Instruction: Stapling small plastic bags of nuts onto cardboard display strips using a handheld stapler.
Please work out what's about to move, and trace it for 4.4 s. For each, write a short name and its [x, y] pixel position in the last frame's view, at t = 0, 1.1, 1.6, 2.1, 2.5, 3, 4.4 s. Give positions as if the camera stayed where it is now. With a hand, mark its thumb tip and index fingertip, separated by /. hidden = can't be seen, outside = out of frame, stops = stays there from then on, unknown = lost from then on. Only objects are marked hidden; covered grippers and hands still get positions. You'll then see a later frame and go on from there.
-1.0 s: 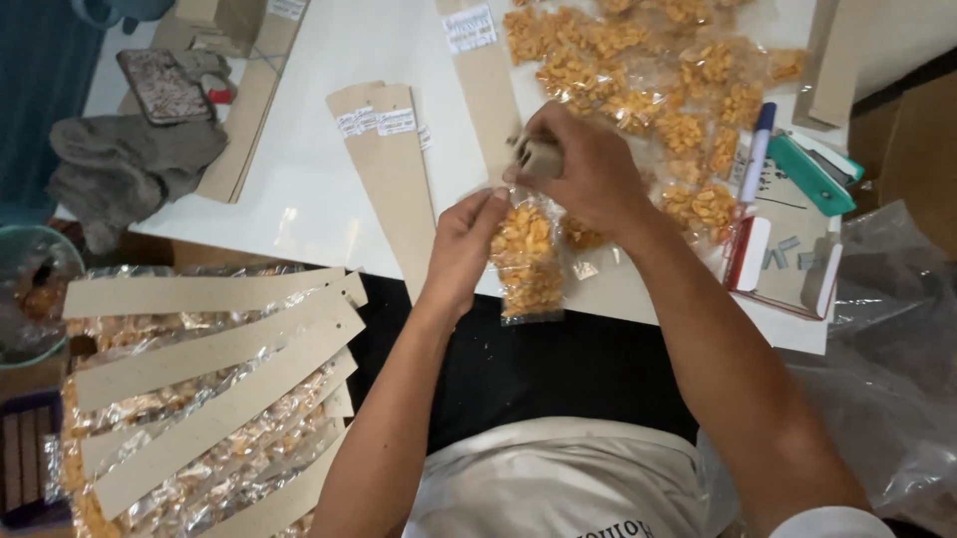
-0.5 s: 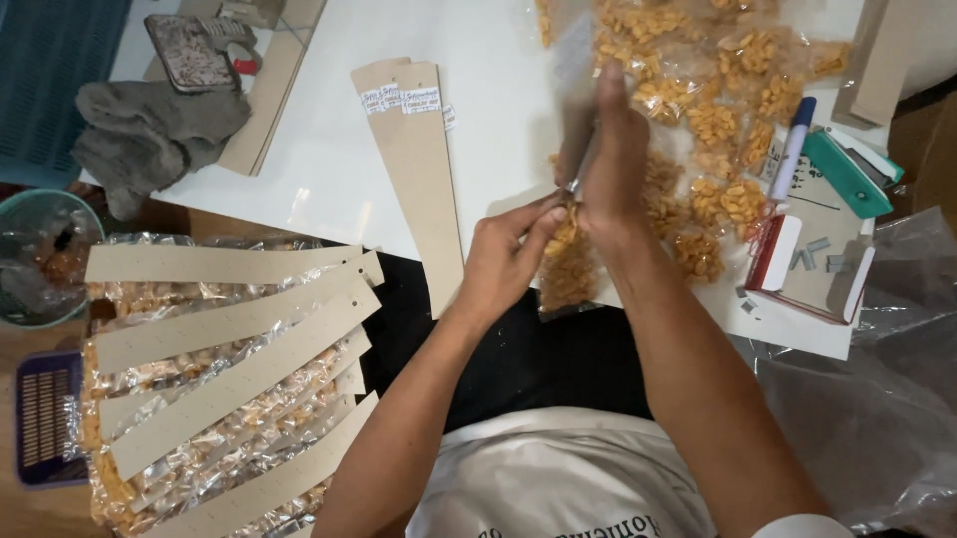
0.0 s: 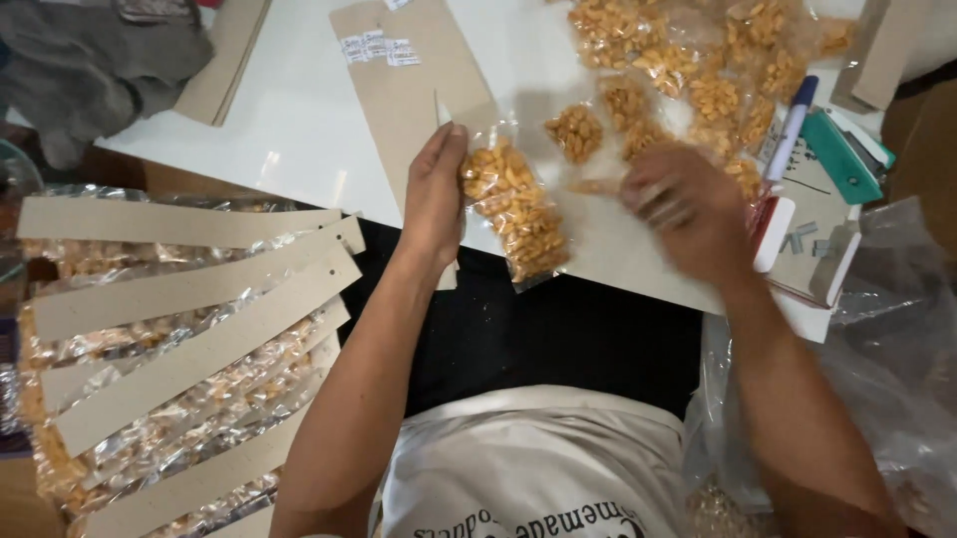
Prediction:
gray handheld stapler: [658, 202] [590, 104] [564, 68] [600, 72] [559, 165] [534, 75] [554, 233]
labeled cardboard strip with nut bags attached: [478, 131] [476, 111] [470, 131] [477, 123] [481, 114] [516, 120] [433, 146]
small clear bag of nuts: [574, 131] [574, 131] [574, 131] [536, 70] [490, 138] [516, 152] [436, 143]
left hand: [463, 129]/[460, 123] [478, 135]/[490, 177] [457, 127]/[447, 125] [459, 130]/[458, 124] [472, 112]/[497, 118] [508, 135]/[507, 153] [398, 129]/[399, 120]
right hand: [634, 209]/[633, 195] [575, 114]/[563, 99] [573, 104]/[571, 69] [549, 99]/[561, 62] [523, 165]/[516, 146] outside/[541, 47] [544, 224]/[504, 210]

